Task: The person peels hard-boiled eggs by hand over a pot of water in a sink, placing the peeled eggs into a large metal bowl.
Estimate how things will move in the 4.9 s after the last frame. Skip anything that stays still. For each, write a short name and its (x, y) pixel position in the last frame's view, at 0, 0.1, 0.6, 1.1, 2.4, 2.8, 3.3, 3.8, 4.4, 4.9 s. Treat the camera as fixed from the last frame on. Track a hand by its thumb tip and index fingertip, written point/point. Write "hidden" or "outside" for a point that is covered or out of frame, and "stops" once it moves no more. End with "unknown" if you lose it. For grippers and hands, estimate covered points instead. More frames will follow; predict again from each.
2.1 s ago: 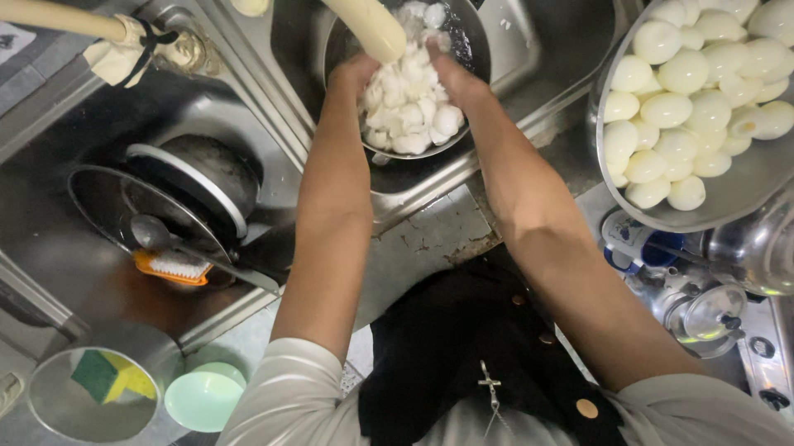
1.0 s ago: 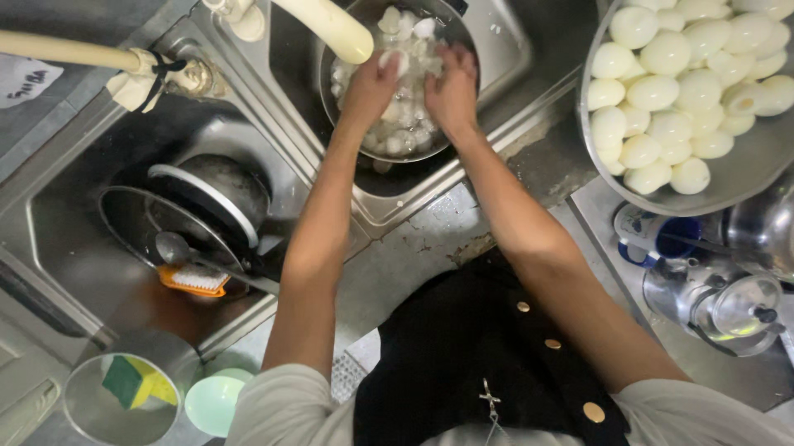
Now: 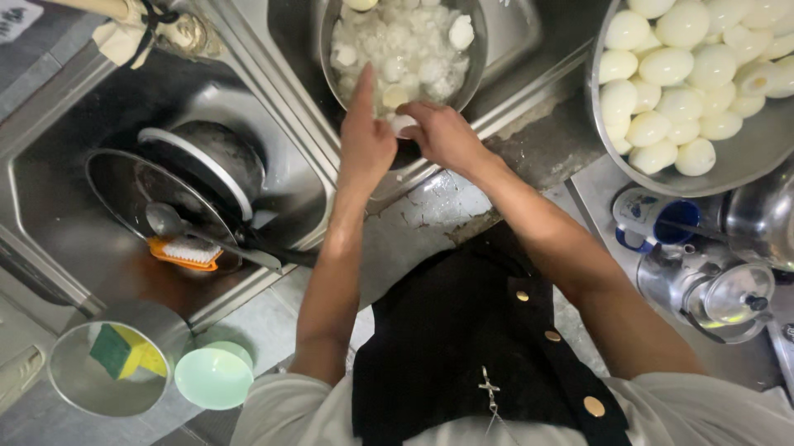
pale boiled egg: (402, 125) (403, 113) (412, 101) (393, 93) (389, 112) (399, 82) (438, 42) (504, 75) (633, 138) (633, 138)
white boiled egg: hidden hidden hidden hidden hidden hidden hidden (416, 90) (406, 102) (435, 115)
left hand: (382, 118)/(368, 54) (377, 131)/(363, 74) (422, 116)/(403, 76) (401, 110)/(386, 66) (367, 87)/(391, 88) (380, 78)/(395, 68) (410, 93)/(410, 74) (423, 106)/(413, 82) (397, 78)/(415, 84) (414, 79)/(459, 109)
right hand: (405, 134)/(398, 112) (408, 120)/(405, 99) (410, 102)/(407, 84) (423, 72)/(418, 74) (414, 98)/(409, 89) (394, 102)/(387, 60) (425, 56)/(439, 31) (424, 72)/(434, 45) (548, 99)/(542, 86) (478, 142)/(484, 101)

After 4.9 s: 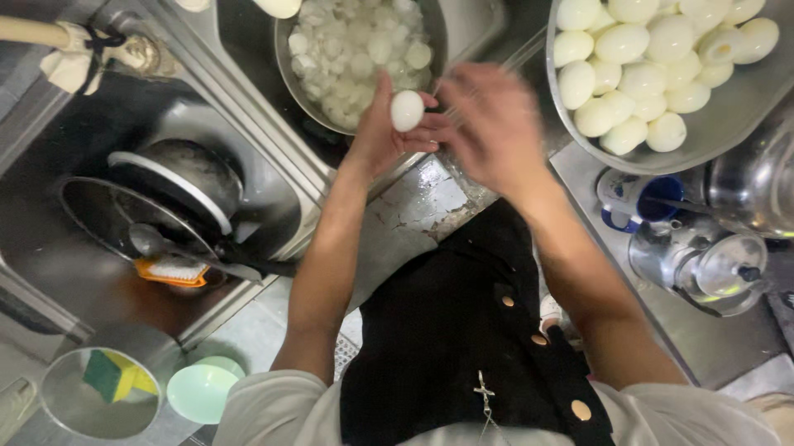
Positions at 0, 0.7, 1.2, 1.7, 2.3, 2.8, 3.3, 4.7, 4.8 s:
white boiled egg: (407, 110) (368, 113) (381, 113) (360, 61) (364, 75) (381, 66) (333, 74) (323, 55) (331, 55)
left hand: (380, 76)/(431, 101) (382, 132)/(353, 88) (397, 131)/(369, 91) (341, 35)/(361, 39) (316, 37)/(359, 53) (354, 49)/(373, 38) (315, 66)/(327, 57) (303, 34)/(334, 47) (314, 35)/(339, 44)
right hand: (448, 134)/(447, 94) (370, 128)/(369, 97) (389, 102)/(381, 91) (385, 71)/(389, 23) (382, 69)/(374, 50) (385, 79)/(381, 41) (398, 71)/(392, 24) (388, 98)/(388, 82) (391, 93)/(390, 72)

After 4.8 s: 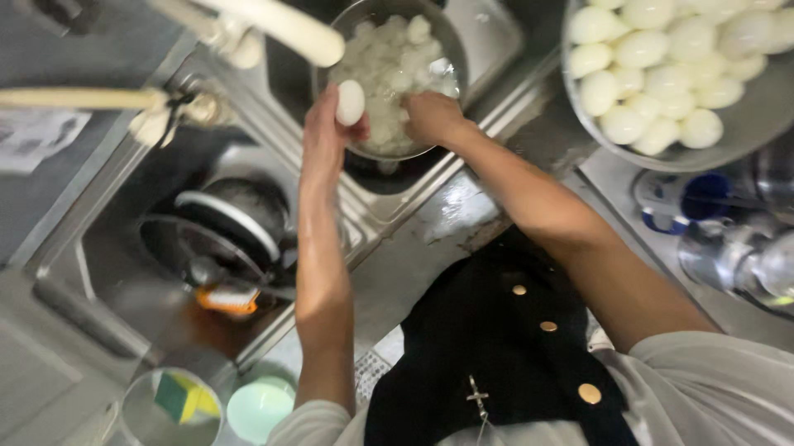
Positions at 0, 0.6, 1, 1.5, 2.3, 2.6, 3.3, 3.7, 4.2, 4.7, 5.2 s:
white boiled egg: (350, 102) (687, 81) (645, 89) stops
white boiled egg: hidden (772, 48) (727, 52) stops
white boiled egg: hidden hidden hidden hidden hidden hidden hidden (356, 79) (557, 45) (699, 26) (673, 12)
clump of white eggshells: (390, 68) (390, 68) (390, 68) (391, 111) (389, 89) (398, 87) (372, 86) stops
left hand: (334, 87)/(357, 90) (656, 85)/(686, 31) unknown
right hand: (409, 125)/(407, 106) (765, 78)/outside (468, 58)/(463, 41) (413, 67)/(427, 63) (411, 37)/(393, 50) (411, 81)/(422, 49) (414, 137)/(409, 128) (423, 127)/(423, 118) (419, 110)/(422, 98) (420, 124)/(417, 99) (411, 63)/(416, 26)

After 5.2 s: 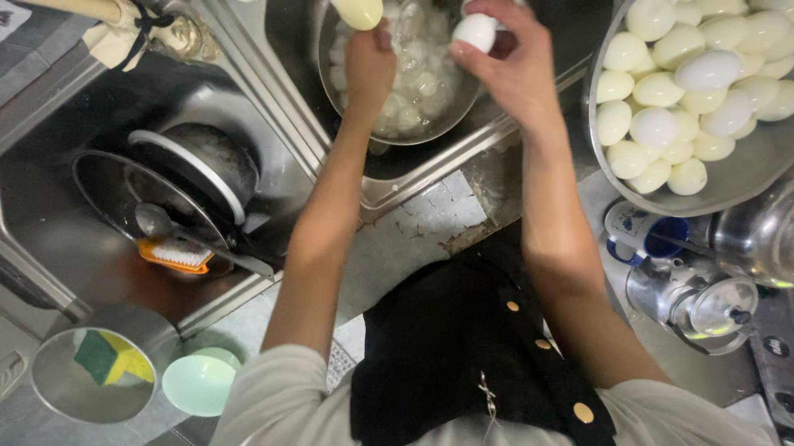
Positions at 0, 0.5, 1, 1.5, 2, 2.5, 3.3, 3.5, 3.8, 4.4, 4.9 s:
white boiled egg: (474, 33) (737, 97) (500, 107) (441, 83) (477, 84) (568, 113) (731, 164) stops
white boiled egg: hidden (748, 29) (497, 63) (415, 63) (451, 62) (561, 61) (781, 57) (781, 57) hidden hidden hidden
white boiled egg: hidden (454, 56) (422, 80) (404, 68) (386, 56) (458, 77) (516, 94) (648, 86) outside (758, 153) (758, 153)
clump of white eggshells: (412, 77) (412, 77) (412, 77) (412, 77) (412, 77) (412, 77) (412, 77) (412, 77) (412, 77) (412, 77) (402, 90)
left hand: (385, 35)/(388, 29) (458, 64)/(440, 56) (420, 53)/(425, 58) (423, 71)/(421, 49) (399, 61)/(375, 44) (443, 90)/(446, 67) (471, 89)/(479, 72) (410, 52)/(397, 28) (402, 35)/(377, 16) (389, 55)/(370, 51) (397, 34)/(408, 53)
right hand: (457, 51)/(472, 14) (736, 119)/(747, 57) (486, 125)/(482, 73) (421, 83)/(427, 28) (442, 86)/(458, 38) (760, 69)/outside (490, 117)/(521, 53) (609, 114)/(643, 80) (775, 131)/outside (421, 39)/(428, 19) (412, 46)/(411, 59)

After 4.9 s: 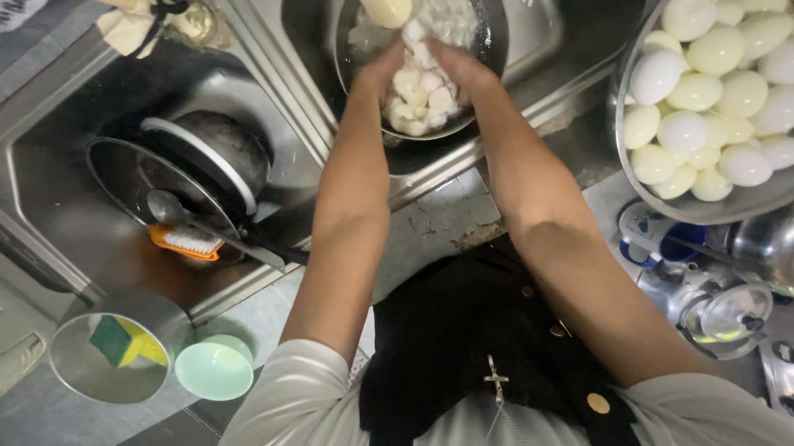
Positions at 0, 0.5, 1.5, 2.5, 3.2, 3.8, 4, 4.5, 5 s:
white boiled egg: hidden hidden hidden hidden hidden hidden (433, 80) (692, 109) outside
white boiled egg: hidden hidden hidden hidden hidden hidden hidden (592, 75) (676, 30)
clump of white eggshells: (419, 84) (429, 45) (428, 76) (435, 46) (433, 68) stops
left hand: (410, 25)/(420, 46) (385, 11)/(411, 24) (400, 13)/(398, 9) (414, 26)/(400, 7) (407, 44)/(399, 27) (396, 83)/(383, 53) (408, 55)/(393, 28) (637, 104)/(646, 43) (694, 42)/outside
right hand: (425, 39)/(423, 52) (452, 14)/(446, 21) outside (446, 6)/(435, 10) (412, 124)/(424, 111) (417, 134)/(429, 100) (423, 110)/(438, 75) (682, 122)/(747, 87) (791, 170)/outside

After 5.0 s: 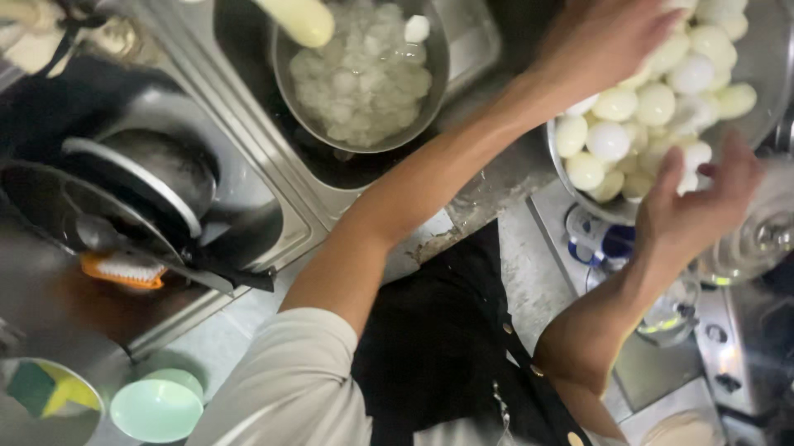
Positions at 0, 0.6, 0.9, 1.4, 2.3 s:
white boiled egg: (695, 156) (647, 152) stops
white boiled egg: (574, 33) outside outside hidden hidden
clump of white eggshells: (360, 77) (357, 79) (364, 95) stops
left hand: (586, 43)/outside (359, 80)/(316, 58) (342, 47)/(333, 71) (345, 40)/(367, 56) (348, 71)/(371, 72)
right hand: (668, 153)/(715, 135) (375, 65)/(381, 50) (358, 56)/(374, 62) (356, 43)/(347, 57) (355, 42)/(368, 36)

